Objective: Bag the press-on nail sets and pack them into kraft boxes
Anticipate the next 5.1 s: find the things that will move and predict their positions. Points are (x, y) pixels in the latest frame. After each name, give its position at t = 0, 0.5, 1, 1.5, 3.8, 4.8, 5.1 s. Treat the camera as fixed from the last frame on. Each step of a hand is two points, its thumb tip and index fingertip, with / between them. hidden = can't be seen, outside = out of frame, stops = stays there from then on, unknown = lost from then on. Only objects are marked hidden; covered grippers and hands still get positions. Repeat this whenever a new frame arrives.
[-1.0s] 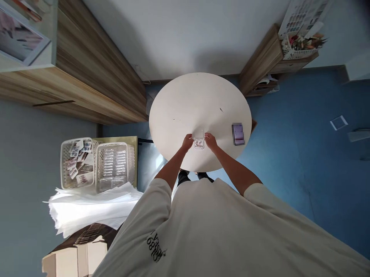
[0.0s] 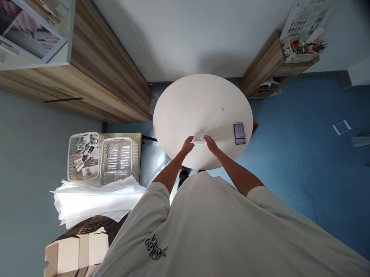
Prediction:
white foam wrapping pouch: hidden hidden hidden hidden (140, 176) (194, 146) (199, 139)
left hand: (194, 146)/(194, 137) (193, 152)/(197, 144) (194, 154)/(198, 146) (192, 151)/(194, 143) (145, 182)/(146, 170) (188, 148)/(187, 141) (186, 144)/(188, 137)
right hand: (205, 137)/(203, 135) (204, 149)/(199, 146) (204, 151)/(199, 148) (204, 150)/(199, 145) unknown

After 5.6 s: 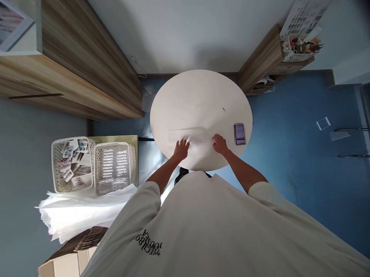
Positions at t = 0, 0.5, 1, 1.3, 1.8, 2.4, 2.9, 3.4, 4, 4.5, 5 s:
clear plastic case with press-on nails: (199, 142) (199, 142) (199, 143) (194, 141) (203, 142) (206, 135) (207, 136) (205, 140) (205, 140) hidden hidden
white foam wrapping pouch: (194, 142) (200, 125) (207, 119) (210, 120) (206, 121) (206, 119) (206, 119) (205, 123) (205, 119) (205, 119) (201, 118)
left hand: (188, 152)/(191, 142) (187, 141)/(188, 130) (198, 146)/(199, 135) (191, 147)/(192, 138) (200, 147)/(202, 136) (202, 141)/(205, 131) (201, 143)/(204, 131) (192, 139)/(196, 133) (200, 150)/(205, 145) (200, 147)/(205, 140) (200, 147)/(204, 140)
right hand: (214, 144)/(211, 139) (212, 142)/(214, 134) (217, 146)/(216, 139) (216, 149)/(215, 141) (211, 152)/(208, 147) (210, 154)/(207, 149) (210, 152)/(207, 151) (212, 146)/(209, 146) (210, 137)/(209, 135) (209, 147)/(205, 142) (208, 147)/(204, 140)

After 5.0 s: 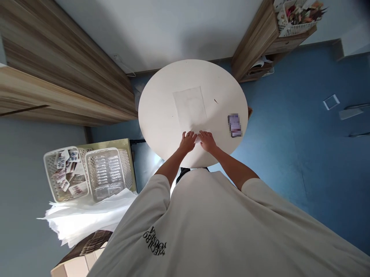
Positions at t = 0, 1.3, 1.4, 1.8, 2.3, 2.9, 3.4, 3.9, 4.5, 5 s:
white foam wrapping pouch: (191, 113) (192, 119) (191, 119) (191, 119) (193, 124) (193, 123) (193, 121) (192, 122) (189, 121) (189, 120)
left hand: (193, 144)/(197, 136) (185, 141)/(185, 134) (185, 142)/(185, 133) (192, 144)/(193, 131) (190, 148)/(193, 136) (185, 134)/(181, 126) (194, 138)/(198, 128) (196, 135)/(199, 126) (190, 135)/(195, 125) (184, 134)/(179, 133)
right hand: (202, 142)/(197, 136) (201, 132)/(202, 126) (203, 132)/(203, 126) (200, 141)/(196, 131) (199, 147)/(196, 137) (202, 132)/(202, 129) (204, 132)/(208, 130) (202, 134)/(205, 133) (196, 135)/(194, 131) (193, 141)/(191, 130)

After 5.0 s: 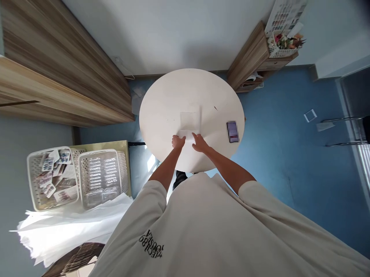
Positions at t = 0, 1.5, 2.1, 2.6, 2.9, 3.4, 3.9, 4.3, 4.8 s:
white foam wrapping pouch: (190, 125) (196, 125) (196, 124) (197, 126) (195, 132) (193, 135) (191, 133) (191, 134) (170, 127)
left hand: (185, 137)/(179, 137) (191, 140)/(195, 135) (189, 144)/(195, 136) (189, 142)/(195, 134) (190, 149)/(194, 140) (189, 146)/(190, 144) (188, 148)/(187, 138) (189, 148)/(187, 138) (161, 149)/(160, 137)
right hand: (193, 144)/(192, 134) (200, 147)/(195, 145) (200, 146)/(194, 139) (200, 143)/(193, 138) (199, 147)/(194, 144) (196, 145)/(193, 143) (194, 136)/(194, 132) (193, 139)/(195, 138) (174, 130)/(175, 130)

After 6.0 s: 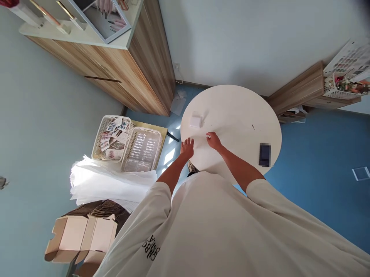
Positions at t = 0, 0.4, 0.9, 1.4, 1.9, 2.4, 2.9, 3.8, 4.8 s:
empty clear plastic case: hidden hidden hidden hidden hidden (148, 163) (148, 163) (190, 150) (224, 155)
left hand: (193, 150)/(194, 139) (197, 161)/(197, 150) (184, 172)/(182, 160) (139, 164)/(142, 156) (141, 164)/(141, 159) (142, 165)/(142, 160) (143, 164)/(142, 161) (187, 144)/(185, 144) (221, 158)/(222, 151)
right hand: (208, 138)/(206, 135) (212, 150)/(209, 148) (202, 158)/(198, 157) (171, 155)/(169, 156) (154, 162)/(150, 161) (152, 165)/(151, 161) (153, 167)/(151, 162) (188, 157)/(190, 150) (227, 159)/(225, 153)

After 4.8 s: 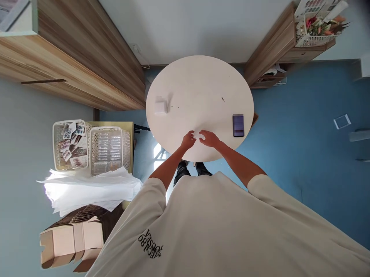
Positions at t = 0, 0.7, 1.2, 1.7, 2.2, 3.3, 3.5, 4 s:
left hand: (194, 139)/(194, 132) (200, 131)/(197, 129) (198, 140)/(196, 130) (195, 137)/(195, 131) (188, 135)/(188, 130) (86, 159)/(87, 153) (78, 162)/(77, 157) (83, 162)/(80, 155)
right hand: (200, 139)/(198, 134) (204, 133)/(202, 134) (206, 126)/(202, 126) (207, 130)/(207, 122) (207, 128)/(203, 126) (110, 148)/(107, 149) (104, 153)/(100, 154) (97, 154)/(94, 156)

